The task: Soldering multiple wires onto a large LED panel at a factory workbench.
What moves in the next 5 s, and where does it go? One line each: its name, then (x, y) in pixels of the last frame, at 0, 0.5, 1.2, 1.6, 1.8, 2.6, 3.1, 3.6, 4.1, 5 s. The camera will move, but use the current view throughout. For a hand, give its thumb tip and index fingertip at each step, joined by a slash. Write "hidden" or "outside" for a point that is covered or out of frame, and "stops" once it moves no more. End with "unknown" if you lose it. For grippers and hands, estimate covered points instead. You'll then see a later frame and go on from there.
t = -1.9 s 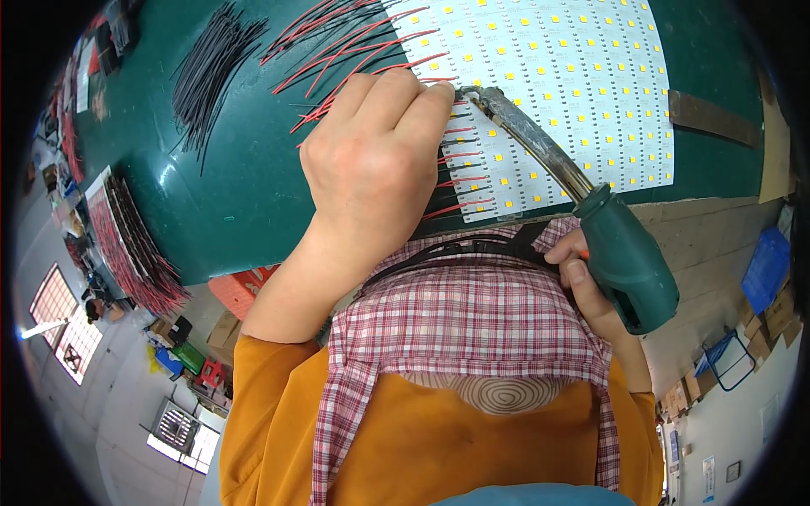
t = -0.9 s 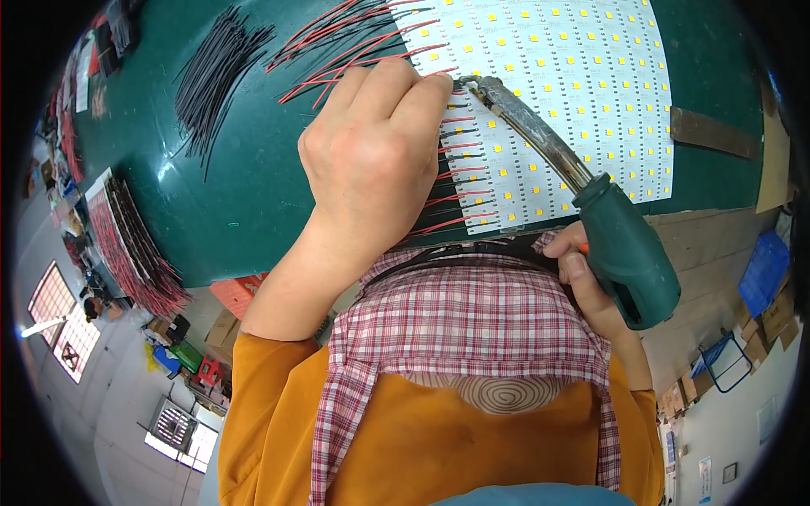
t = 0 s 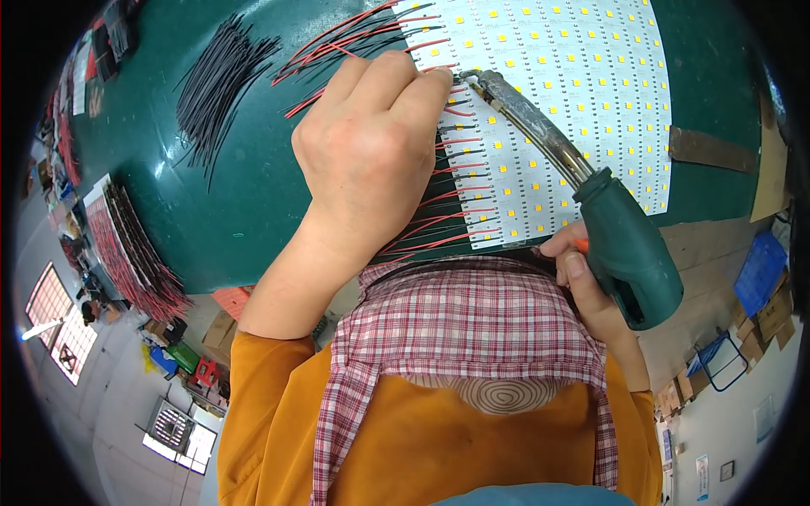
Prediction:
green soldering gun: (600, 194) (600, 199) (610, 182) (610, 199) (604, 203) (636, 155) (657, 195) (637, 215) (645, 212) (659, 205)
small bunch of black wires: (457, 77) (462, 86) (455, 92) (464, 82) (469, 88) (476, 38) (491, 62) (505, 87) (503, 77) hidden
left hand: (420, 88)/(439, 77) (427, 106)/(438, 89) (425, 101)/(436, 85) (427, 102)/(446, 87) (433, 113)/(448, 94) (436, 59)/(451, 46) (453, 83)/(477, 70) (459, 105)/(488, 94) (464, 101)/(483, 84) (467, 83)/(489, 73)
right hand: (562, 257)/(555, 240) (559, 259)/(555, 250) (572, 249)/(575, 206) (568, 263)/(565, 247) (565, 268)/(561, 253) (591, 233)/(597, 201) (598, 267)/(602, 231) (593, 280)/(597, 250) unknown

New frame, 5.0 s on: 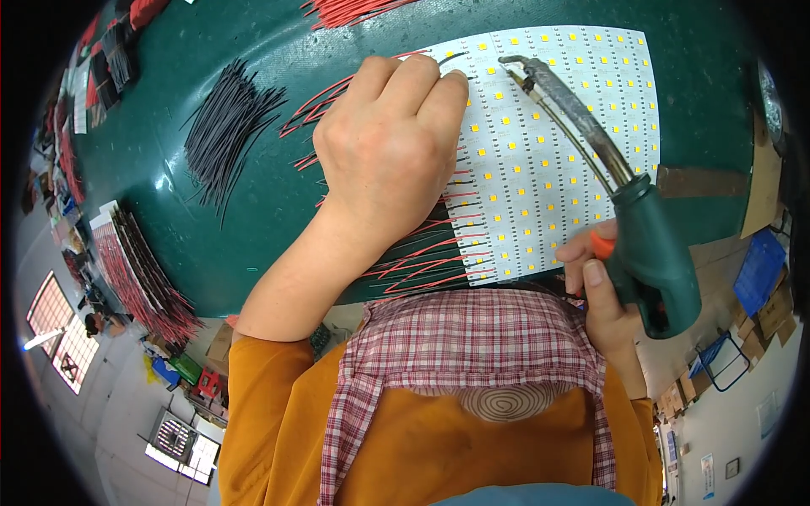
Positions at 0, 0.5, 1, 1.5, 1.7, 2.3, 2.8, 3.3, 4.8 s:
green soldering gun: (635, 199) (651, 185) (639, 194) (633, 190) (644, 183) (677, 181) (672, 174) (667, 179) (563, 210)
left hand: (436, 93)/(454, 82) (366, 48)/(382, 27) (349, 117)/(349, 93) (218, 48)/(219, 29) outside outside outside outside (515, 243)/(520, 243)
right hand: (577, 262)/(577, 238) (601, 251)/(606, 212) (593, 254)/(602, 215) (593, 240)/(603, 211) (601, 237)/(611, 206) (629, 229)/(636, 191) (624, 225)/(631, 185) (619, 231)/(628, 192) (557, 269)/(561, 226)

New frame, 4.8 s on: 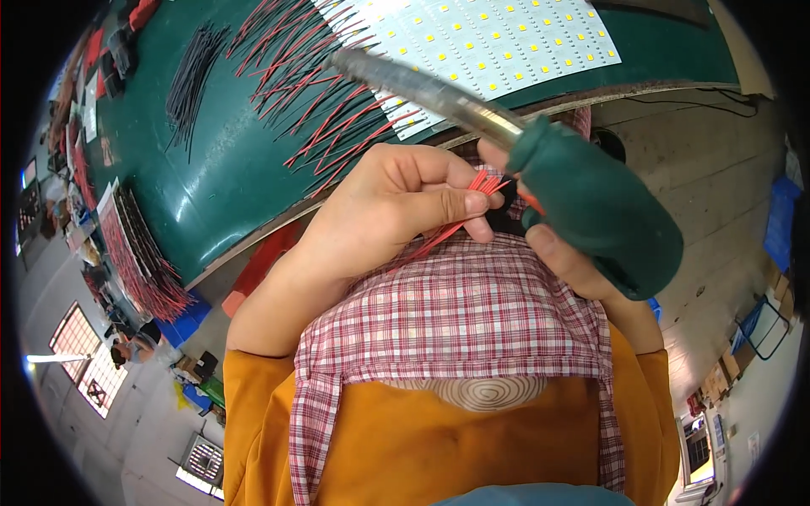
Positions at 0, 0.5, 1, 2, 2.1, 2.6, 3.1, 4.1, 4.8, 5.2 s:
green soldering gun: (544, 152) (613, 195) (597, 210) (598, 204) (598, 204) (607, 197) (591, 194) (598, 185) (595, 173) (587, 181)
small bunch of red wires: (463, 213) (445, 122) (443, 115) (441, 104) (442, 104) (432, 106) (435, 91) (427, 90) (419, 74) (422, 81)
left hand: (481, 198)/(491, 199) (419, 137)/(428, 112) (422, 132)/(431, 112) (417, 124)/(427, 101) (416, 125)/(427, 101) (410, 125)/(422, 101) (409, 121)/(419, 93) (396, 111)/(410, 90) (388, 101)/(403, 80) (389, 101)/(408, 83)
right hand: (550, 230)/(546, 174) (582, 252)/(573, 219) (566, 262)/(566, 251) (567, 261)/(561, 246) (567, 260)/(562, 245) (568, 250)/(561, 245) (565, 256)/(560, 245) (560, 249)/(554, 239) (558, 238)/(551, 228) (560, 242)/(552, 231)

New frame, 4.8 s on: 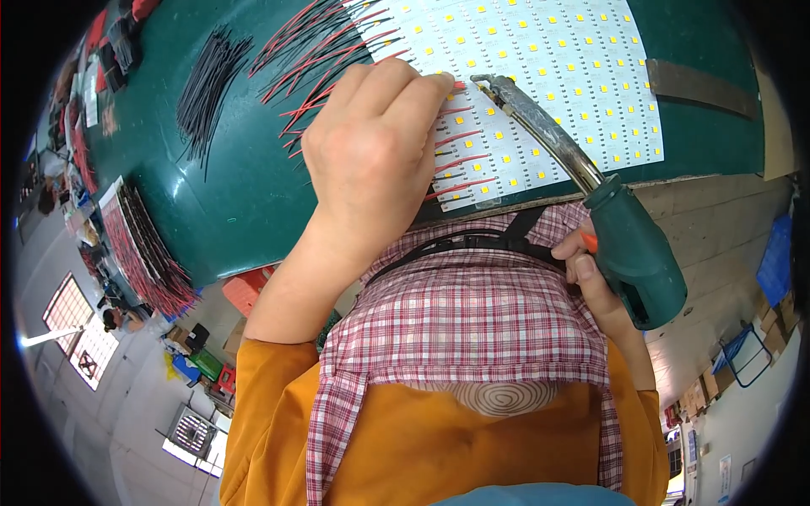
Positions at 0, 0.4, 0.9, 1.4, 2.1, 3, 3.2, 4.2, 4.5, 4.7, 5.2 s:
green soldering gun: (609, 200) (600, 206) (609, 196) (604, 195) (607, 185) (606, 173) (600, 173) (634, 157) (641, 164) (639, 165) (623, 176)
small bunch of red wires: (457, 86) (459, 93) (449, 84) (455, 86) (450, 72) (435, 77) (443, 70) hidden hidden hidden hidden
left hand: (422, 109)/(442, 91) (423, 109)/(445, 94) (418, 101)/(434, 87) (420, 105)/(441, 89) (420, 99)/(436, 80) (415, 86)/(424, 72) (419, 87)/(431, 72) outside outside outside (318, 33)/(340, 17)
right hand: (568, 256)/(563, 246) (570, 260)/(562, 249) (565, 252)/(559, 247) (569, 253)/(560, 247) (566, 248)/(559, 246) (569, 245)/(567, 223) (569, 242)/(563, 236) (599, 227)/(599, 185) (601, 233)/(603, 189) (597, 238)/(600, 194) (586, 246)/(588, 198)

